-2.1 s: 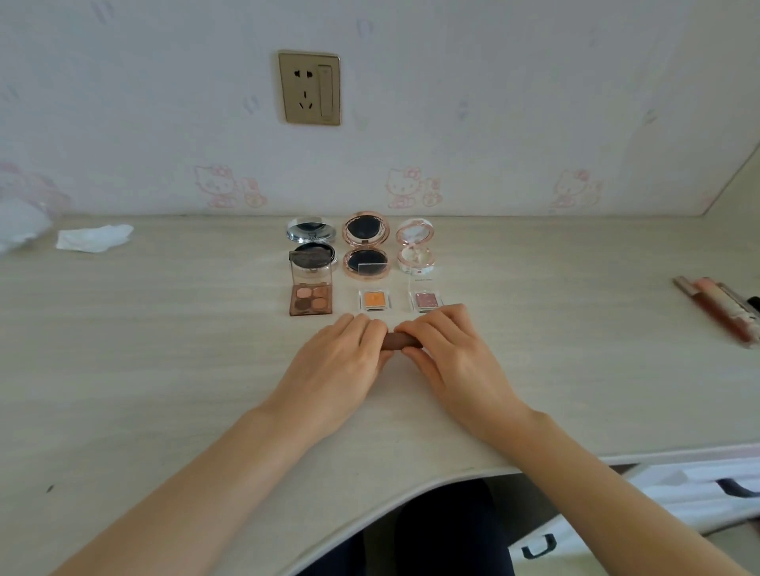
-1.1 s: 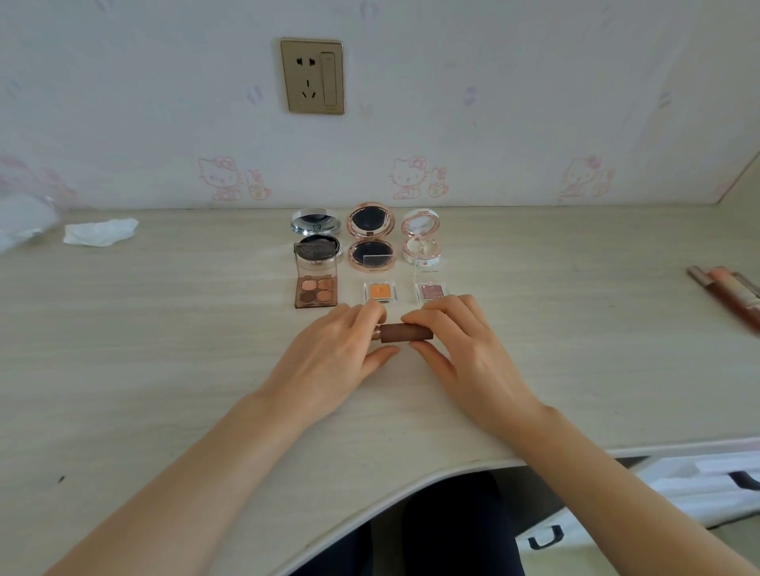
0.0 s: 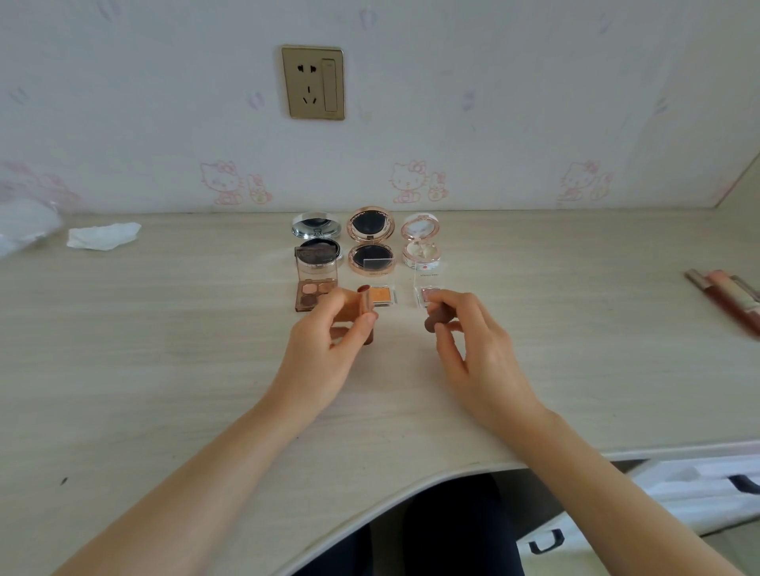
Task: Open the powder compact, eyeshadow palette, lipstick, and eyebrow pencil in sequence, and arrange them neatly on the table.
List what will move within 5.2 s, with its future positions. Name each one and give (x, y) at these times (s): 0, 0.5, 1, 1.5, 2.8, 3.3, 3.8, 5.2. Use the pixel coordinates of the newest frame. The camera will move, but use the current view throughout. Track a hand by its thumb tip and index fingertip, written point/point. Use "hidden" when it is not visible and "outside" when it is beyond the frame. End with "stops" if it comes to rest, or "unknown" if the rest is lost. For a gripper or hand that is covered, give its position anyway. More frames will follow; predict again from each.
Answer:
brown and rose-gold lipstick: (366, 315) (362, 306) (464, 265) (485, 245) (467, 233) (468, 233) hidden (468, 234)
brown lipstick cap: (439, 317) (440, 315) (518, 267) (513, 249) (485, 241) stops
left hand: (369, 314)/(373, 309) (371, 313)/(365, 306) (469, 260)/(472, 257) (489, 242)/(486, 240) (459, 233)/(464, 233) (462, 233)/(463, 211) (491, 227)/(498, 201) outside/(753, 293)
right hand: (442, 326)/(428, 297) (439, 332)/(433, 288) (511, 278)/(510, 257) (510, 257)/(508, 246) (486, 250)/(481, 236) (485, 253)/(486, 230) (577, 267)/(574, 246) outside

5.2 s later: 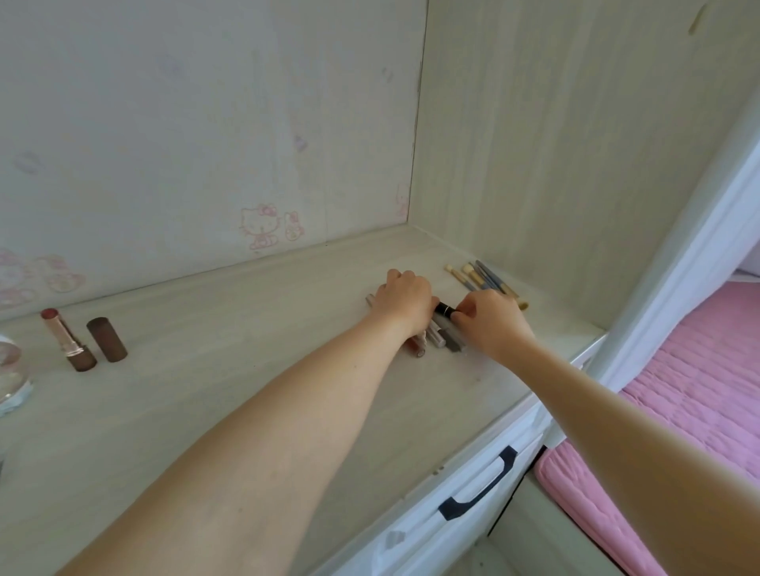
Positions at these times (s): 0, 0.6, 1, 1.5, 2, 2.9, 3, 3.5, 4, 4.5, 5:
black lipstick: (452, 315) (430, 279) (310, 339) (53, 476) outside outside outside outside outside outside (61, 386)
black lipstick cap: (442, 309) (407, 267) (280, 325) (24, 435) outside outside outside outside outside outside (106, 380)
left hand: (434, 292)/(423, 301) (410, 268)/(401, 260) (280, 330)/(274, 326) (32, 459)/(59, 442) outside outside outside outside outside outside (63, 375)/(56, 377)
right hand: (456, 311)/(461, 322) (436, 282)/(431, 276) (313, 344)/(321, 339) (52, 488)/(56, 490) outside outside outside outside outside (17, 473)/outside (118, 382)/(109, 374)

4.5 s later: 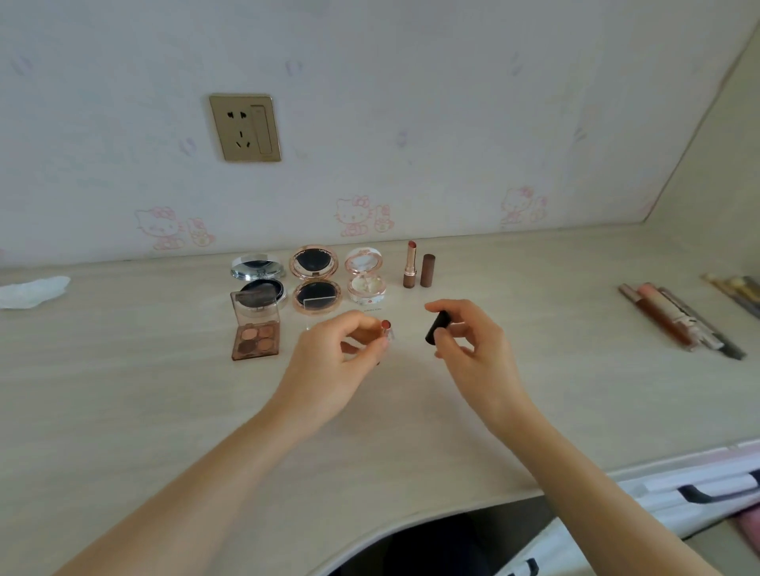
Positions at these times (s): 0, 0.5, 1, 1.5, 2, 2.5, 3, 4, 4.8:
black lipstick: (385, 330) (422, 293) (414, 294) (417, 289) stops
black lipstick cap: (438, 328) (449, 296) (439, 295) (433, 290) stops
pink lip gloss with white bunny cap: (669, 310) (669, 310) (669, 310) (669, 310) (669, 310) (669, 310) (669, 310) (674, 314) (695, 284)
left hand: (384, 340)/(390, 337) (425, 286)/(421, 286) (412, 294)/(419, 288) (415, 288)/(419, 283) (414, 289)/(417, 290) (415, 275)/(418, 263) (549, 328)/(557, 308) (667, 295)/(639, 299) (674, 268)/(663, 253)
right hand: (442, 334)/(425, 307) (449, 300)/(445, 293) (438, 301)/(434, 293) (435, 294)/(436, 287) (436, 291)/(436, 283) (495, 308)/(488, 291) (639, 346)/(628, 327) (677, 322)/(702, 319) (703, 301)/(725, 298)

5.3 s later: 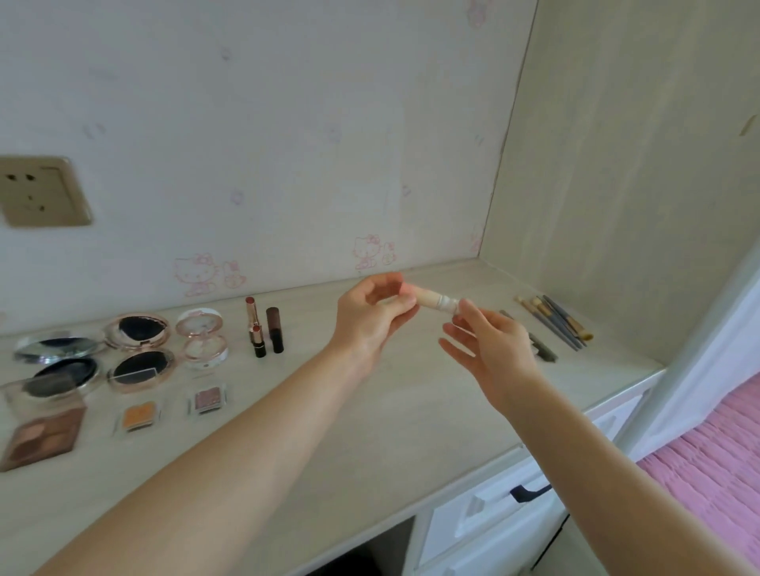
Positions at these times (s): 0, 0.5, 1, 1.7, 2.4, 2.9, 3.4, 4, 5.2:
pink lip gloss with white bunny cap: (432, 298) (330, 340) (183, 396) (178, 428) (175, 428) (179, 428) (174, 431) (179, 430) (187, 421)
left hand: (413, 300)/(405, 283) (318, 367)/(312, 351) (186, 425)/(183, 418) (173, 453)/(186, 439) (169, 453)/(174, 427) (170, 450)/(177, 428) (169, 452)/(174, 427) (165, 452)/(171, 427) (168, 450)/(181, 423)
right hand: (462, 304)/(454, 312) (347, 323)/(347, 320) (169, 399)/(175, 382) (179, 422)/(184, 406) (174, 418)/(188, 413) (184, 421)/(204, 383) (183, 422)/(198, 393) (188, 416)/(208, 400) (217, 394)/(225, 377)

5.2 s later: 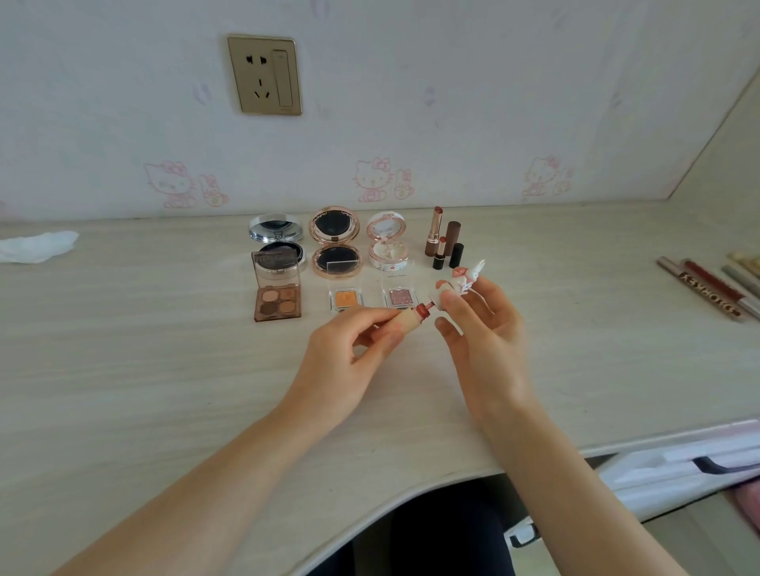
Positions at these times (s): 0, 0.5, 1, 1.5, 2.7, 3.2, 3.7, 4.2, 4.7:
pink lip gloss with white bunny cap: (422, 311) (440, 311) (470, 311) (446, 310) (448, 313) (444, 302) stops
left hand: (400, 332)/(407, 312) (429, 349)/(428, 311) (496, 353)/(480, 335) (474, 350)/(457, 327) (473, 349)/(456, 318) (481, 329)/(474, 314) (612, 316)/(610, 309) (667, 277)/(659, 266) (676, 266)/(646, 258)
right hand: (443, 292)/(449, 278) (452, 276)/(447, 270) (458, 285)/(456, 284) (429, 286)/(437, 284) (431, 279)/(444, 293) (523, 293)/(518, 290) (668, 325)/(661, 312) (747, 307)/(748, 296) (735, 302)/(732, 299)

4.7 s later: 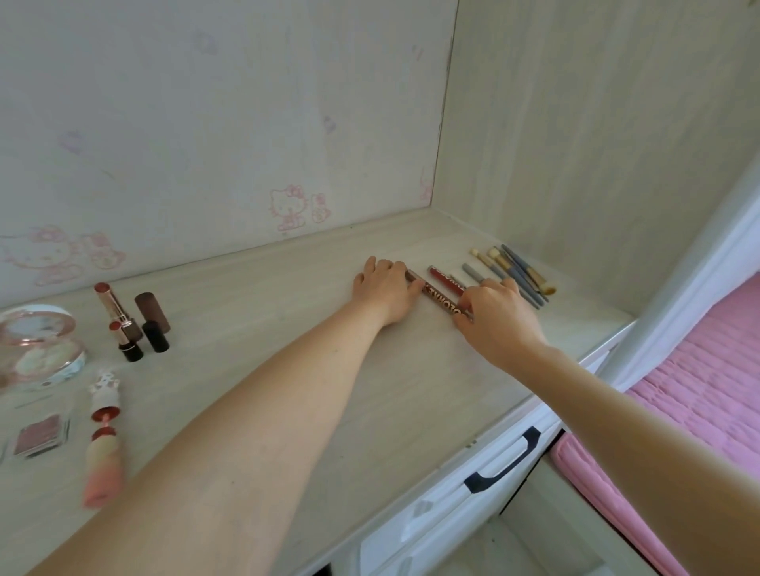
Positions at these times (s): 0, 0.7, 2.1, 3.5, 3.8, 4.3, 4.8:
slim brown lettered lip gloss tube: (439, 298) (369, 295) outside outside outside stops
left hand: (419, 278)/(401, 273) (337, 275)/(329, 270) outside outside outside outside outside
right hand: (460, 306)/(463, 302) (400, 319)/(398, 308) outside outside outside outside outside

